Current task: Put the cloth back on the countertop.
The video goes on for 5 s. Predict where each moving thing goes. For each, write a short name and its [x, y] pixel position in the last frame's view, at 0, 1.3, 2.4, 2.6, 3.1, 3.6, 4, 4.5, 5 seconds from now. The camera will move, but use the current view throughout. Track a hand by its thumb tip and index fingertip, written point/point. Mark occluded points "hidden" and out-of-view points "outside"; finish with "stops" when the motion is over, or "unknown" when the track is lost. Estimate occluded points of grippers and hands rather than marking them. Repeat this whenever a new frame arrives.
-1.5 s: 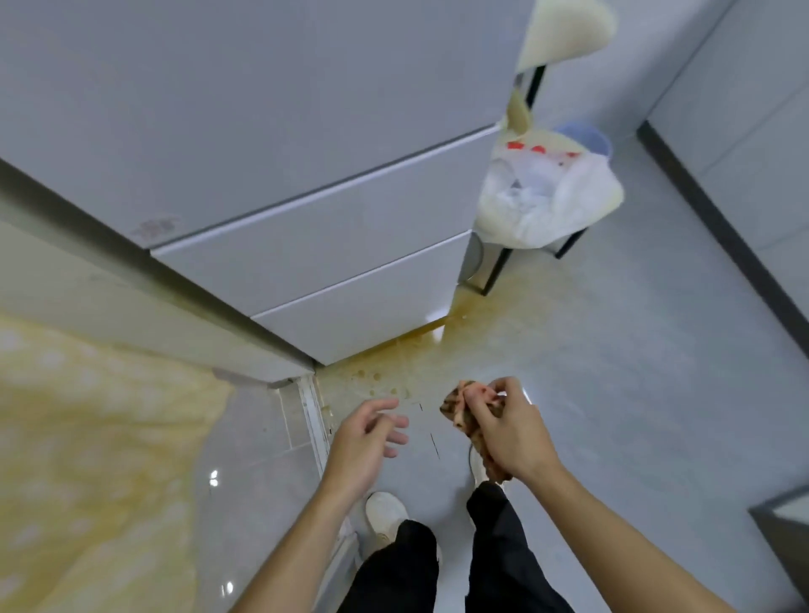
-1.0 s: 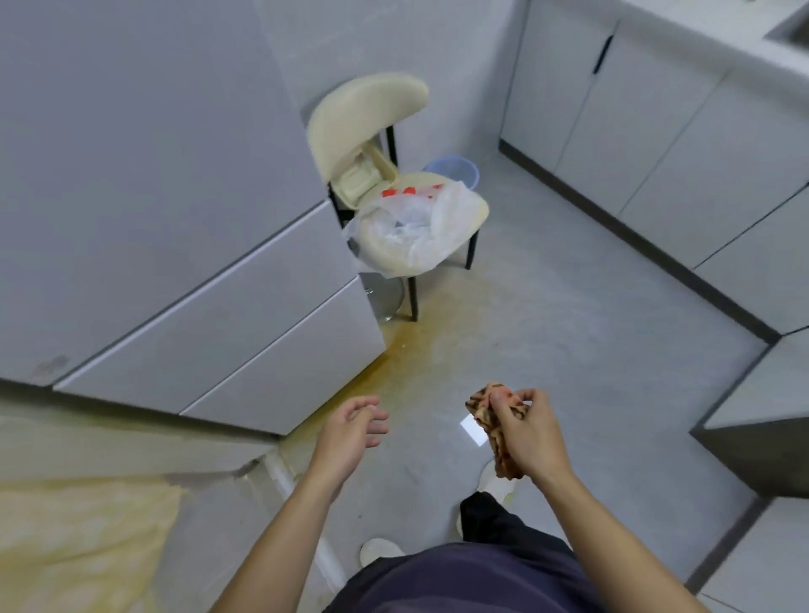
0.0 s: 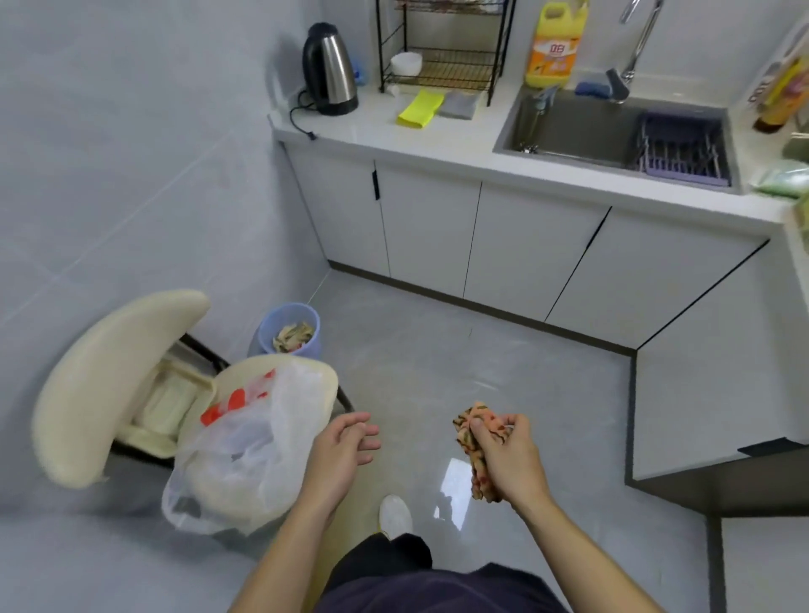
pink floral cloth: [478, 449] [469, 181] [439, 98] [444, 97] [447, 95] [444, 81] [455, 22] [436, 111] [440, 104]
left hand: [358, 430]/[370, 422] [414, 177]/[421, 175] [433, 94]/[434, 90] [427, 98]/[437, 88] [425, 93]/[420, 91] [411, 71]/[418, 65] [409, 20]/[415, 17] [390, 125]/[399, 123] [403, 86]/[406, 80]
right hand: [475, 420]/[494, 427] [470, 164]/[479, 171] [463, 83]/[460, 88] [458, 85]/[466, 78] [469, 75]/[474, 81] [488, 65]/[483, 58] [490, 31]/[490, 22] [468, 134]/[468, 130] [485, 104]/[488, 109]

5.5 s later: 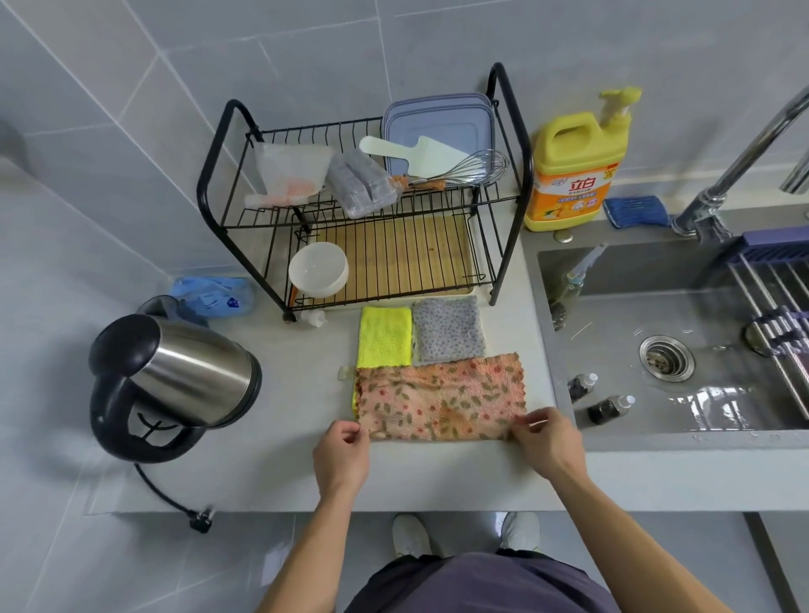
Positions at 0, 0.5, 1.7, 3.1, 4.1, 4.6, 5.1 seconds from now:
pink floral cloth: [440, 399] [449, 437] [451, 454] [402, 466] [422, 462] [458, 427] [453, 393]
left hand: [361, 429]/[360, 431] [375, 481]/[364, 494] [375, 482]/[363, 482] [373, 486]/[363, 461] [397, 491]/[388, 440] [433, 467]/[447, 418] [431, 421]/[436, 377]
right hand: [517, 420]/[526, 422] [539, 465]/[545, 459] [532, 458]/[550, 465] [438, 499]/[433, 478] [453, 506]/[452, 466] [483, 464]/[486, 427] [476, 435]/[478, 409]

